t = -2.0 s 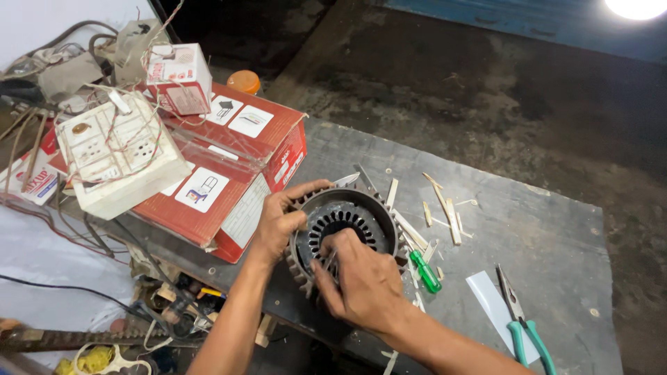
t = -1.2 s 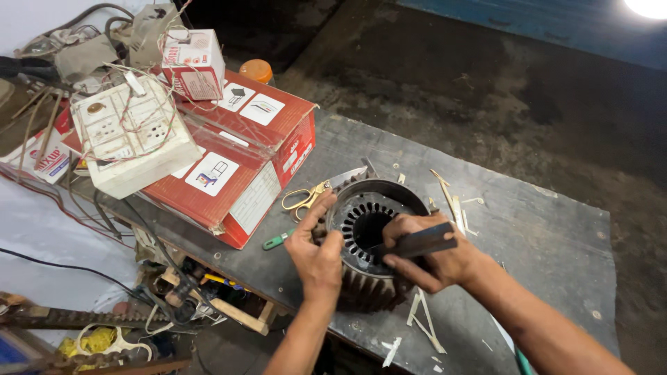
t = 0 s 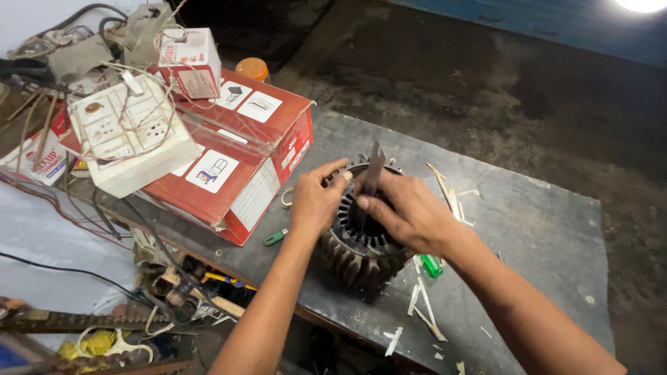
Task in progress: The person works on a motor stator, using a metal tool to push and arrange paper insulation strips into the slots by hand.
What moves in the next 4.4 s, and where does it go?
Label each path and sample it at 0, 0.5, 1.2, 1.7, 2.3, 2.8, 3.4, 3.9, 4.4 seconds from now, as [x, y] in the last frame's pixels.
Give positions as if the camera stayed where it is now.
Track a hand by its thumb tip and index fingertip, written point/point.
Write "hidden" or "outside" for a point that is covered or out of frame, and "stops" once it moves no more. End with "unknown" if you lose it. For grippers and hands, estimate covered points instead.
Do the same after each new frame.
long flat metal blade: [369, 185] [380, 199] [389, 197] [376, 199] [369, 204] [371, 205] [395, 184] [360, 194] [357, 190]
right hand: [363, 202]/[360, 190] [364, 216]/[371, 207] [370, 199]/[378, 205] [362, 217]/[387, 223] [360, 219]/[372, 218] [369, 217]/[368, 222] [387, 196]/[387, 193] [366, 212]/[366, 211] [357, 208]/[360, 209]

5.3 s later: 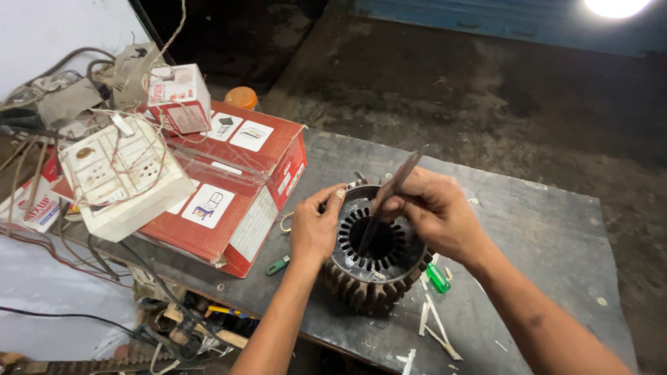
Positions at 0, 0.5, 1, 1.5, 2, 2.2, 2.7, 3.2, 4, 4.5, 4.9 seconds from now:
long flat metal blade: [386, 198] [363, 222] [377, 214] [365, 229] [364, 227] [394, 202] [373, 200] [372, 200] [365, 214] [377, 220] [360, 223]
right hand: [385, 207]/[371, 210] [380, 237]/[370, 230] [385, 227]/[370, 223] [373, 245]/[364, 239] [379, 240]/[363, 234] [403, 210]/[392, 203] [381, 211]/[374, 204] [384, 213]/[369, 201] [370, 238]/[364, 220] [380, 236]/[372, 225] [360, 239]/[356, 225]

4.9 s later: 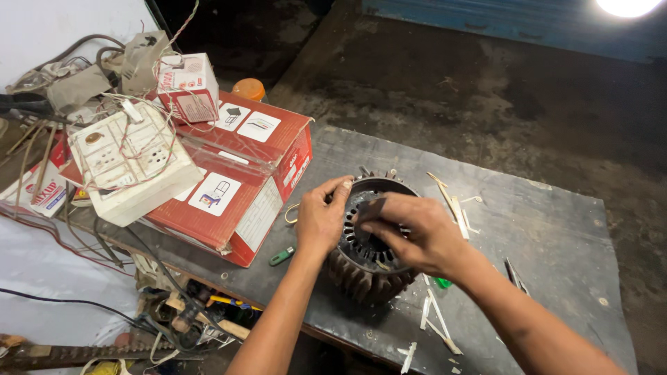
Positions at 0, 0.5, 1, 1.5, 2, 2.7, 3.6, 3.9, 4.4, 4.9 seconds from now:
long flat metal blade: [369, 216] [385, 207] [381, 199] [364, 205] [364, 201] [351, 205] [409, 174] [380, 186] [356, 193] [358, 207]
left hand: [350, 180]/[350, 177] [350, 181]/[351, 179] [350, 181]/[350, 179] [349, 182]/[350, 181] [349, 182]/[351, 178] [344, 182]/[350, 180] [345, 182]/[351, 182] [345, 183]/[351, 181] [341, 179]/[344, 191] [338, 179]/[352, 179]
right hand: [369, 232]/[365, 218] [387, 223]/[382, 209] [381, 214]/[378, 203] [364, 221]/[359, 204] [363, 223]/[355, 203] [364, 224]/[353, 208] [406, 186]/[398, 182] [381, 195]/[376, 187] [365, 213]/[357, 200] [364, 218]/[357, 202]

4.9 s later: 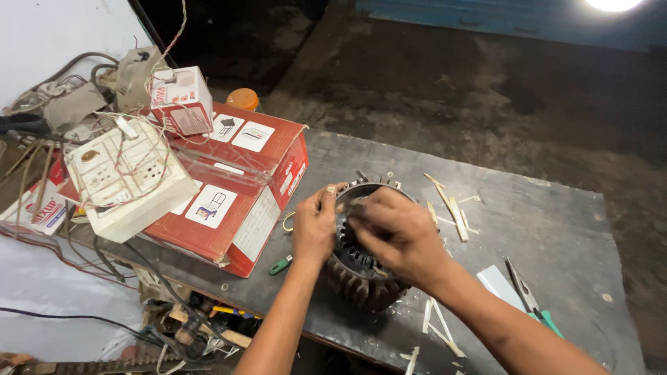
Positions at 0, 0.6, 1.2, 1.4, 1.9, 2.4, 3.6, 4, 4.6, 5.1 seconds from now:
long flat metal blade: [349, 214] [362, 204] [385, 181] [369, 190] [343, 207] [364, 203] [397, 186] [385, 195] [388, 188] [428, 143]
right hand: [356, 225]/[349, 208] [362, 219]/[355, 202] [379, 196]/[375, 184] [370, 206]/[366, 190] [349, 217]/[344, 199] [355, 214]/[348, 199] [389, 196]/[386, 187] [380, 205]/[376, 190] [379, 193]/[383, 193] [422, 133]/[411, 135]

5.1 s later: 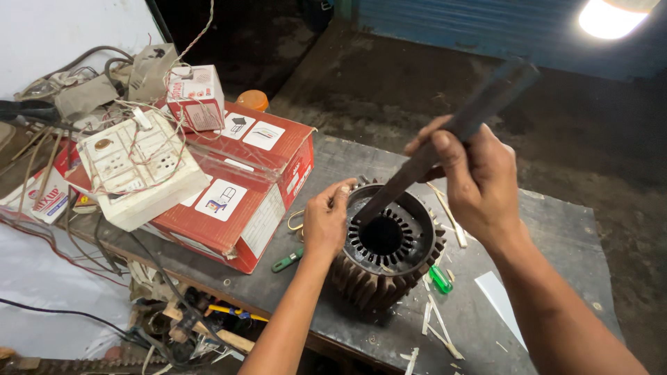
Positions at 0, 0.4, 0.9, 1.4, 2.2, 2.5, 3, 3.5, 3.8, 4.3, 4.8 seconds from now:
long flat metal blade: [443, 144] [416, 117] [406, 120] [404, 139] [381, 179] [373, 183] [364, 186] [352, 190] [355, 183] [370, 173] [357, 188]
right hand: [438, 134]/[426, 136] [407, 116]/[396, 111] [383, 156]/[381, 144] [383, 177]/[382, 165] [368, 214]/[365, 200] [365, 213]/[362, 200] [361, 213]/[362, 203] [358, 214]/[360, 205] [358, 211]/[361, 202] stops

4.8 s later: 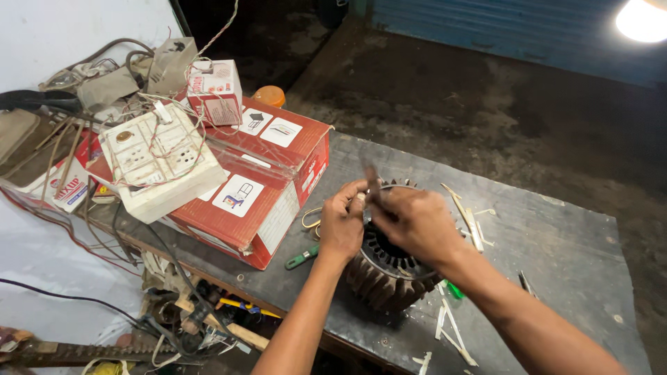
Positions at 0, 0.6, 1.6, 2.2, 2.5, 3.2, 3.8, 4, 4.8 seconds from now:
long flat metal blade: [374, 190] [396, 187] [413, 176] [448, 135] [455, 141] [434, 168] [393, 185] [389, 178] [376, 194]
right hand: [375, 212]/[377, 202] [385, 213]/[385, 201] [393, 205]/[390, 193] [410, 169]/[410, 159] [412, 176]/[414, 163] [408, 196]/[408, 184] [383, 211]/[382, 198] [380, 209]/[382, 199] [377, 213]/[378, 201]

